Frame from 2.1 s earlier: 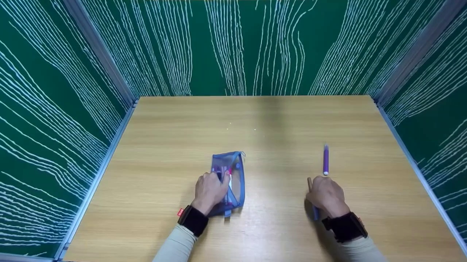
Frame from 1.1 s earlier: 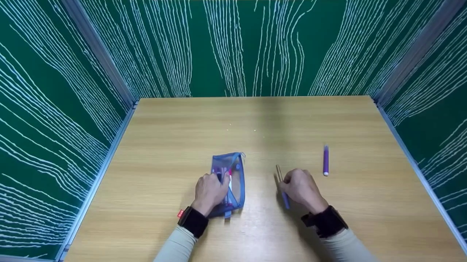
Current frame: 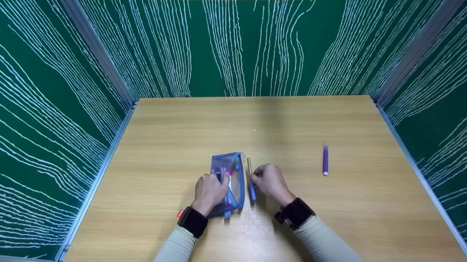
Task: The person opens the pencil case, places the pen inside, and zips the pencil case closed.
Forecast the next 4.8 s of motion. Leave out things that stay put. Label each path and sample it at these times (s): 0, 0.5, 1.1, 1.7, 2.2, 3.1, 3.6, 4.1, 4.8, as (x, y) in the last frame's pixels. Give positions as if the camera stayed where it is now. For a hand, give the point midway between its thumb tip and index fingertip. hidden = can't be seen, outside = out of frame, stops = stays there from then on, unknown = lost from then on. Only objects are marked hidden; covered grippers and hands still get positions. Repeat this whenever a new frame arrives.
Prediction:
pen with blue cap: (251, 179) (239, 181) (235, 183) stops
purple pen: (325, 160) (325, 160) (325, 160) (325, 160) (325, 160) (325, 160) (325, 156) (323, 158) (311, 161)
right hand: (259, 177) (248, 178) (245, 179) (262, 174) (284, 168) (326, 159) (338, 161) (335, 165) (321, 166)

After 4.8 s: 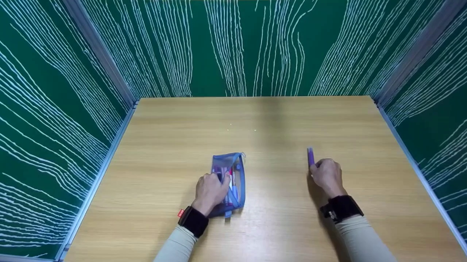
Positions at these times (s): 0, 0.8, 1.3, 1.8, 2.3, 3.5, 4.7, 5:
purple pen: (312, 162) (289, 163) (276, 168) (257, 178) (243, 180) (237, 189) hidden hidden
left hand: (233, 179) (233, 180) (233, 179) (233, 179) (233, 179) (234, 179) (244, 181) (240, 172)
right hand: (321, 166) (300, 167) (286, 174) (269, 183) (255, 186) (245, 186) (263, 177) (266, 176)

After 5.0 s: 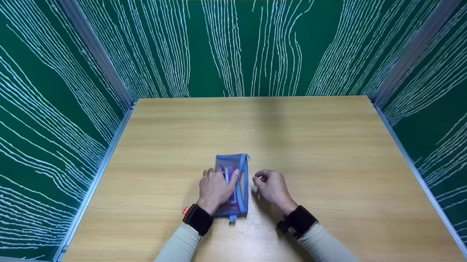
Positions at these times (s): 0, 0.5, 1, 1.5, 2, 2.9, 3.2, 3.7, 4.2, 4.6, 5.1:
left hand: (238, 172) (244, 154) (247, 150) (248, 152) (248, 155) stops
right hand: (264, 176) (267, 174) (267, 174) (267, 174) (266, 169) (257, 158) (260, 160) (261, 162) (259, 163) (257, 164) (259, 169)

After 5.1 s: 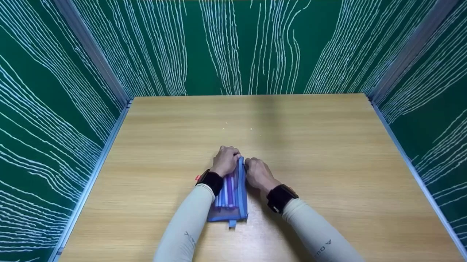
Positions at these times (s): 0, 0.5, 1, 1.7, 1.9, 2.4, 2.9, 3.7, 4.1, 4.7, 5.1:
right hand: (258, 168) (258, 172) (258, 175) (259, 180) (260, 181) (260, 184) (260, 185) (259, 191) (261, 194) (263, 197) (264, 198)

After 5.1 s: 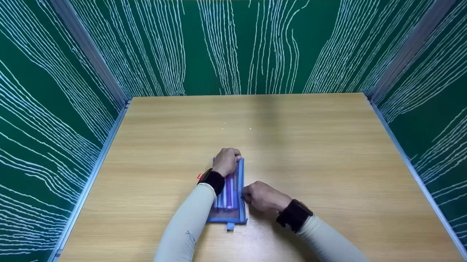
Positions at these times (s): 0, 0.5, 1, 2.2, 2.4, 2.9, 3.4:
right hand: (263, 198) (262, 201) (262, 203) (264, 211) (264, 213) (265, 217) (263, 219)

